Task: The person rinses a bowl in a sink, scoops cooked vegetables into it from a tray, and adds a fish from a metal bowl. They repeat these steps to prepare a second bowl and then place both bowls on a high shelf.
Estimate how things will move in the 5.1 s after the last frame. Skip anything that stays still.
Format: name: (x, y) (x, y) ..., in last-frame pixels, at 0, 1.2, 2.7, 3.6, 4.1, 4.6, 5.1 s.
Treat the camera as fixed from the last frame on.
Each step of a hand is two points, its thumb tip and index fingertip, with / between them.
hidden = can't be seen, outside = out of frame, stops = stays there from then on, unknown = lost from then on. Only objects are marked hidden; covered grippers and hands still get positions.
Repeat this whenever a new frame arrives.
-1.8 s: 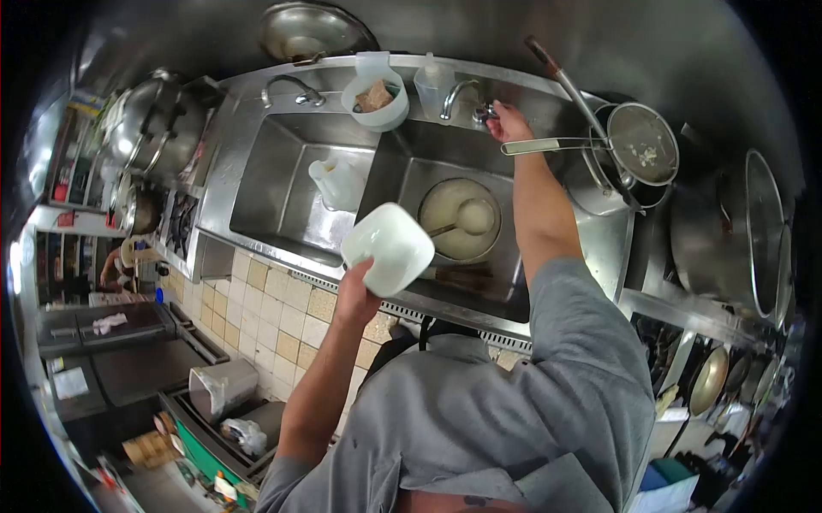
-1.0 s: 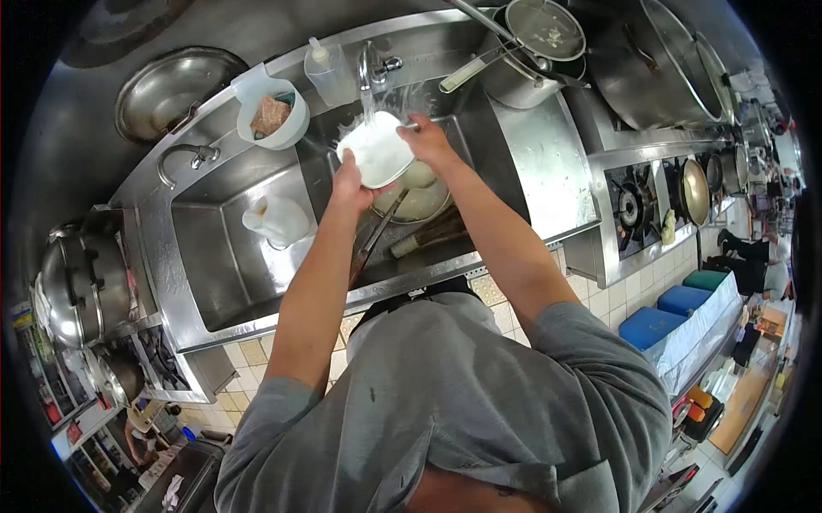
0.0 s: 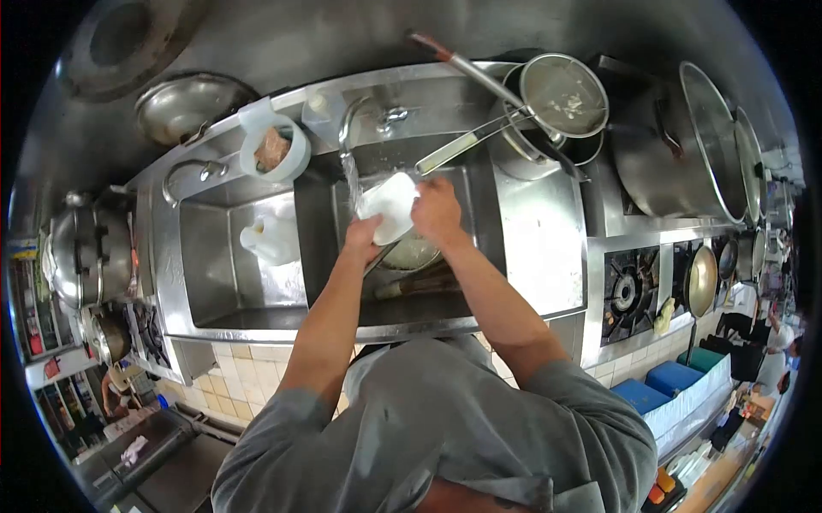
white square bowl: (388, 206) (370, 235) (734, 275) (773, 298) (773, 282) (759, 288) (755, 298)
white square bowl: hidden (373, 228) (689, 434) (752, 347) (767, 301) (769, 239) (768, 237)
left hand: (378, 208)/(373, 202) (334, 222)/(335, 205) (728, 288)/(727, 276) (774, 301)/(775, 290) (773, 281)/(775, 274) (761, 290)/(760, 282) (758, 302)/(755, 297)
right hand: (416, 198)/(418, 188) (399, 231)/(403, 226) (684, 446)/(683, 445) (751, 353)/(750, 353) (767, 308)/(766, 306) (770, 245)/(770, 243) (781, 246)/(779, 245)

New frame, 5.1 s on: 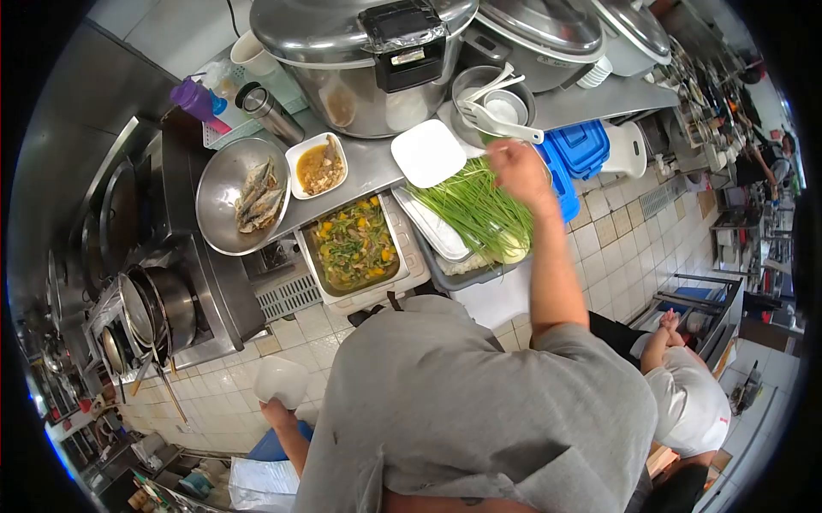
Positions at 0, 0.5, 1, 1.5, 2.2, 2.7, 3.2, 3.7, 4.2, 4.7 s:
white square bowl: (280, 382) (274, 403) (278, 427) (273, 412) (258, 392) (259, 387) (260, 379) (268, 336) (277, 327) (275, 351)
white plastic serving spoon: (491, 85) (486, 87) (493, 83) (513, 79) (358, 269) (348, 259) (349, 254) (354, 252) (364, 240) (353, 228)
left hand: (276, 394)/(264, 380) (278, 416)/(270, 404) (281, 437)/(271, 427) (273, 424)/(259, 416) (254, 406)/(239, 395) (256, 400)/(240, 388) (256, 393)/(239, 379) (264, 354)/(255, 337) (272, 344)/(263, 325) (272, 368)/(264, 351)
right hand: (492, 147)/(490, 149) (508, 78)/(503, 74) (514, 78)/(505, 72) (555, 96)/(545, 77) (371, 277)/(380, 278) (356, 268)/(364, 254) (357, 266)/(359, 253) (372, 262)/(374, 252) (390, 250)/(388, 243) (375, 240)/(368, 227)

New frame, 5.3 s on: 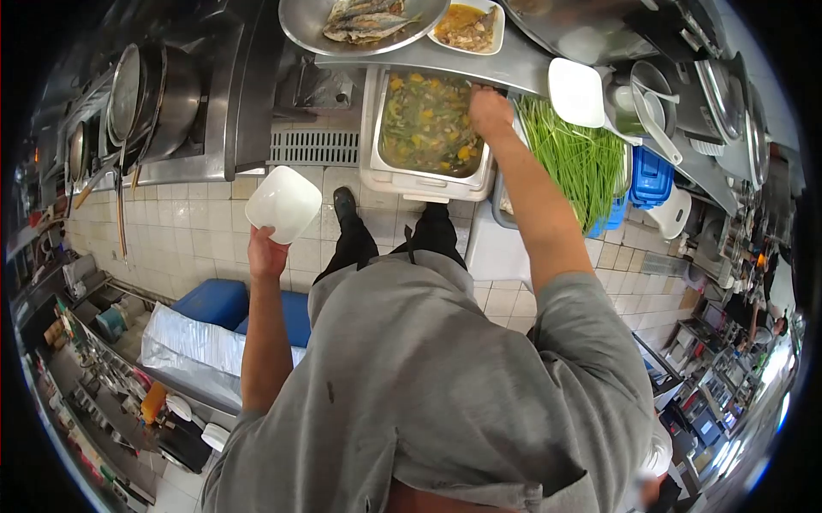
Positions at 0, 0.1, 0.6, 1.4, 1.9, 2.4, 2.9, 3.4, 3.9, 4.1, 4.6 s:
white square bowl: (284, 204) (284, 209) (284, 200) (270, 202) (266, 192) (355, 159) (407, 141) (391, 142) (286, 174) stops
white plastic serving spoon: (470, 86) (468, 87) (455, 124) (466, 128) (461, 131) (479, 128) (440, 118) (455, 100) (488, 128) stops
left hand: (272, 225)/(268, 198) (273, 230)/(269, 205) (273, 222)/(269, 196) (264, 220)/(257, 199) (253, 212)/(240, 188) (334, 171)/(327, 142) (382, 153)/(379, 117) (364, 158)/(364, 126) (274, 196)/(269, 167) (270, 203)/(263, 174) unknown
right hand: (478, 96)/(478, 91) (481, 99)/(480, 94) (480, 157)/(473, 133) (488, 140)/(481, 135) (478, 142)/(472, 137) (497, 143)/(492, 137) (489, 142)/(478, 126) (503, 133)/(491, 116) (506, 134)/(504, 135) (468, 123)/(470, 122) (495, 144)/(495, 142)

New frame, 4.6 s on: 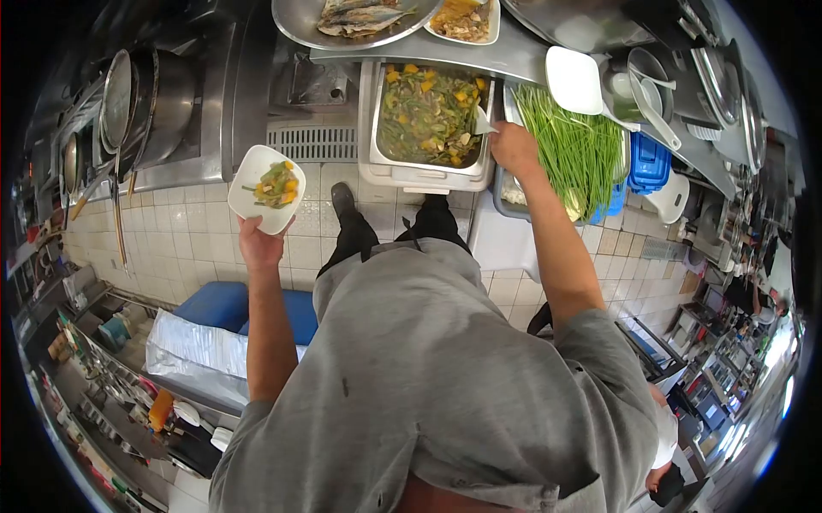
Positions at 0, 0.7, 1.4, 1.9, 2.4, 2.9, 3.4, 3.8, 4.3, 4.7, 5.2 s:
white square bowl: (283, 178) (286, 177) (303, 177) (355, 150) (401, 144) (346, 164) (330, 165) (369, 144) (409, 139) (401, 135) (318, 158)
white plastic serving spoon: (483, 123) (480, 115) (462, 116) (467, 110) (453, 109) (461, 94) (466, 101) (475, 110) (432, 111) (440, 111) (477, 152)
right hand: (494, 133)/(495, 131) (498, 126)/(498, 118) (476, 121)/(472, 117) (493, 121)/(490, 117) (494, 127)/(485, 116) (485, 107)/(478, 101) (487, 107)/(478, 102) (503, 120)/(496, 114) (487, 134)/(473, 118) (489, 127)/(477, 109) (508, 154)/(506, 152)

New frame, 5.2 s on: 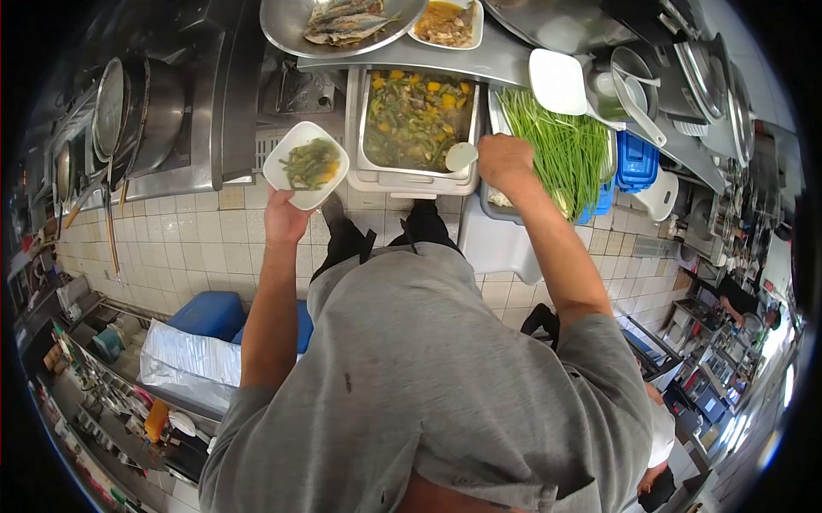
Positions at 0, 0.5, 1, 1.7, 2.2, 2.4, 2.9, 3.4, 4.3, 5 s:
white square bowl: (306, 165) (299, 166) (309, 163) (328, 159) (315, 165) (299, 170) (309, 160) (345, 152) (348, 152) (319, 160)
white plastic serving spoon: (462, 155) (463, 136) (456, 144) (470, 127) (465, 143) (463, 149) (457, 150) (461, 147) (467, 110) (446, 113)
left hand: (295, 188)/(289, 155) (287, 190)/(282, 158) (297, 187)/(292, 154) (310, 182)/(304, 149) (297, 190)/(291, 157) (285, 195)/(280, 161) (294, 184)/(291, 150) (325, 170)/(324, 141) (327, 171)/(325, 139) (303, 182)/(298, 150)
right hand: (493, 156)/(491, 155) (485, 147)/(483, 146) (478, 154)/(473, 144) (488, 144)/(487, 141) (448, 154)/(448, 150) (473, 161)/(475, 155) (469, 166)/(469, 159) (476, 169)/(476, 158) (484, 139)/(483, 122) (467, 138)/(462, 119)

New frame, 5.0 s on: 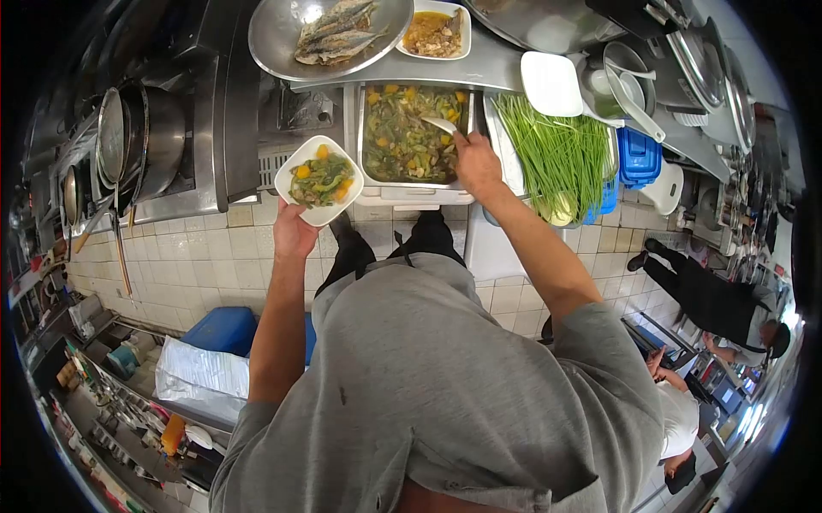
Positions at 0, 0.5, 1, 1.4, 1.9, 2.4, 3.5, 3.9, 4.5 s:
white square bowl: (319, 180) (313, 186) (328, 179) (366, 161) (393, 155) (381, 135) (358, 158) (340, 165) (356, 152)
white plastic serving spoon: (442, 124) (453, 118) (452, 126) (458, 127) (407, 123) (395, 151) (446, 124) (442, 122) (432, 116)
left hand: (305, 203)/(298, 171) (300, 210)/(293, 176) (311, 201)/(307, 171) (348, 177)/(343, 150) (370, 167)/(367, 141) (361, 149)/(354, 123) (328, 163)/(332, 147) (314, 171)/(319, 153) (336, 161)/(336, 145)
right hand: (464, 148)/(458, 130) (475, 133)/(467, 125) (476, 132)/(466, 126) (484, 137)/(473, 130) (467, 148)/(445, 126) (446, 173)/(427, 155) (456, 142)/(458, 139) (445, 139)/(449, 137) (452, 142)/(452, 134)

